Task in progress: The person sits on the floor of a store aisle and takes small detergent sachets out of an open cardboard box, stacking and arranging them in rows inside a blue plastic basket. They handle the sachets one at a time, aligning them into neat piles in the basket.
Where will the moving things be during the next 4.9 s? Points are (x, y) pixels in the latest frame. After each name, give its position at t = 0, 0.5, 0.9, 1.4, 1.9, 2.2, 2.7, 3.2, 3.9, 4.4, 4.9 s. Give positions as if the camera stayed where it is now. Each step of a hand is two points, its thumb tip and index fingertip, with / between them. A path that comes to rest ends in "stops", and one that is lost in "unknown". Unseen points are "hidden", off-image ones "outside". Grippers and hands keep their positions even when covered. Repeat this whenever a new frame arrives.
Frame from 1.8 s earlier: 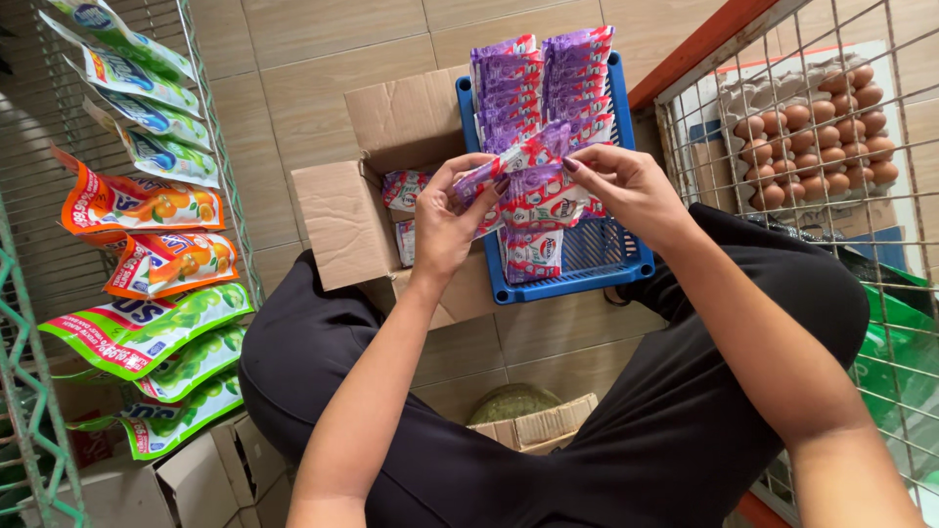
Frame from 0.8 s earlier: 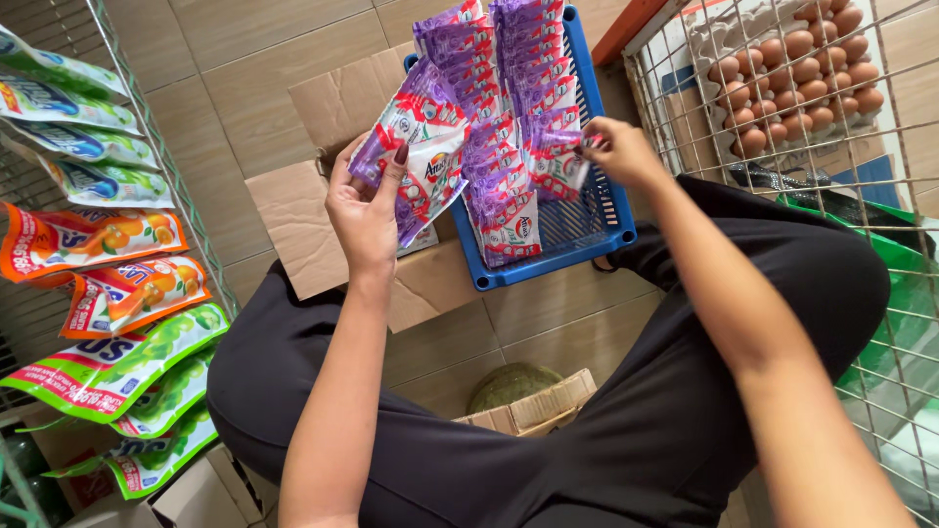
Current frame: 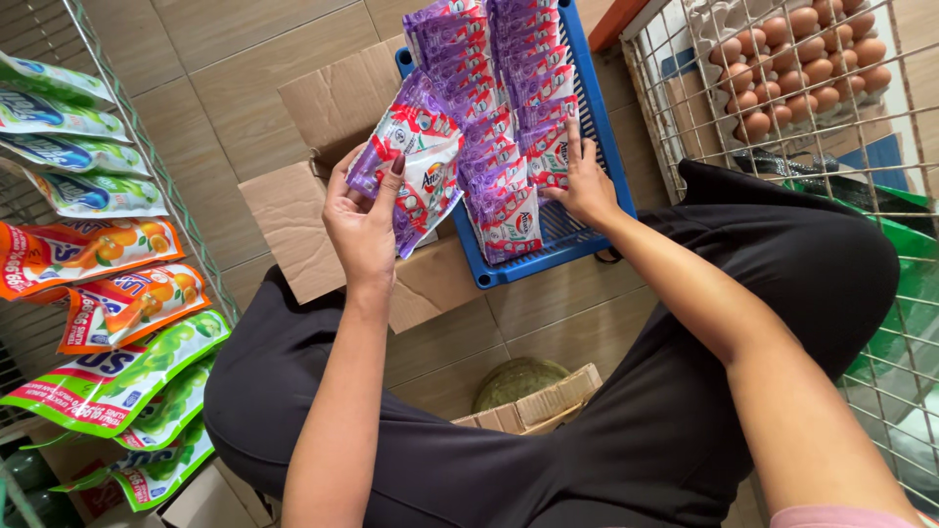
purple and white detergent sachet: (552, 153) (552, 148) (549, 158) (547, 167) (545, 178) (545, 178) (545, 178) (545, 178) (545, 178) hidden hidden
purple and white detergent sachet: (421, 173) (420, 169) (424, 157) (456, 186) (454, 167) (456, 156) (481, 176) (450, 135) (560, 107) (566, 163) (563, 162)
purple and white detergent sachet: hidden hidden hidden (401, 117) (399, 120) (393, 111) (424, 110) (382, 118) (411, 137) (414, 141) (422, 141)
left hand: (399, 163)/(377, 145) (400, 163)/(377, 144) (394, 153)/(375, 132) (398, 161)/(399, 139) (398, 156)/(398, 140) (389, 149)/(390, 133) (398, 154)/(405, 143) (394, 153)/(387, 136) (404, 162)/(386, 140) (406, 164)/(392, 144) (416, 161)/(404, 143)
right hand: (537, 192)/(573, 103) (538, 182)/(571, 96) (528, 115)/(596, 39) (499, 186)/(494, 146) (505, 161)/(504, 135) (523, 142)/(519, 126) (530, 142)/(511, 134) (499, 157)/(498, 133) (581, 119)/(582, 106) (570, 159)/(573, 151) (564, 154)/(568, 145)

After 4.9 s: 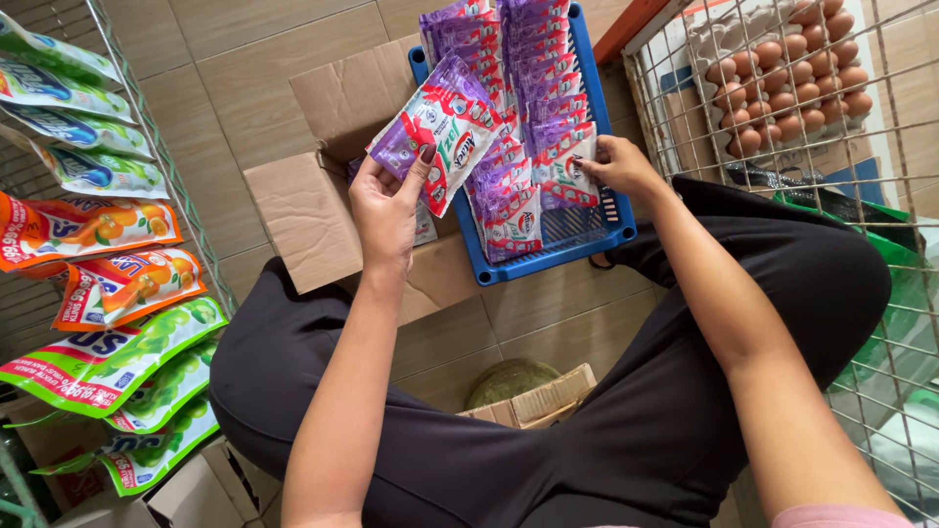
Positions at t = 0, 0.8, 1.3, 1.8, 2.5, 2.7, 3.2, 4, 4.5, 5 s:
purple and white detergent sachet: (565, 166) (562, 166) (556, 165) (561, 185) (561, 185) (561, 185) hidden hidden hidden hidden
purple and white detergent sachet: (436, 133) (442, 136) (449, 135) (492, 155) (503, 113) (566, 92) (565, 168) (566, 170) (571, 168) (565, 173)
left hand: (430, 152)/(417, 135) (431, 156)/(419, 139) (435, 155)/(424, 137) (471, 173)/(466, 145) (461, 172)/(453, 150) (435, 155)/(442, 147) (420, 150)/(443, 148) (411, 152)/(442, 153) (391, 145)/(426, 145) (245, 156)/(285, 136)
right hand: (567, 158)/(570, 150) (550, 198)/(559, 136) (554, 187)/(564, 126) (526, 151)/(518, 132) (527, 143)/(519, 126) (584, 115)/(583, 104) (569, 175)/(576, 173) (558, 198)/(582, 133) (558, 200)/(560, 145) (488, 202)/(489, 150)

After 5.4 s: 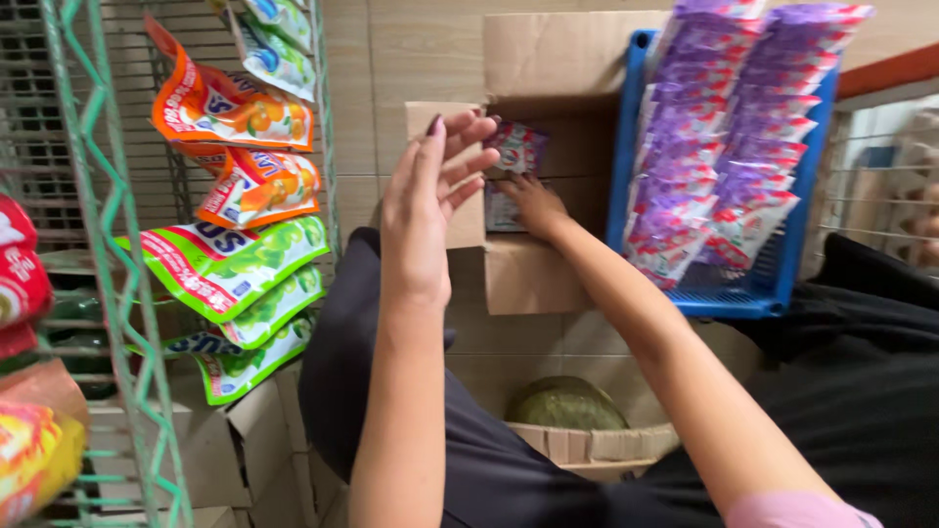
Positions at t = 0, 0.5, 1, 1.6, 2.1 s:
purple and white detergent sachet: (506, 208) (511, 215) (603, 181) (686, 150) (642, 142)
left hand: (430, 133)/(465, 116) (417, 138)/(454, 123) (529, 129)/(535, 117) (692, 221)/(678, 175) (665, 185)/(671, 158)
right hand: (509, 214)/(483, 171) (512, 216)/(515, 202) (616, 219)/(617, 198) (720, 216)/(731, 171) (773, 205)/(809, 153)

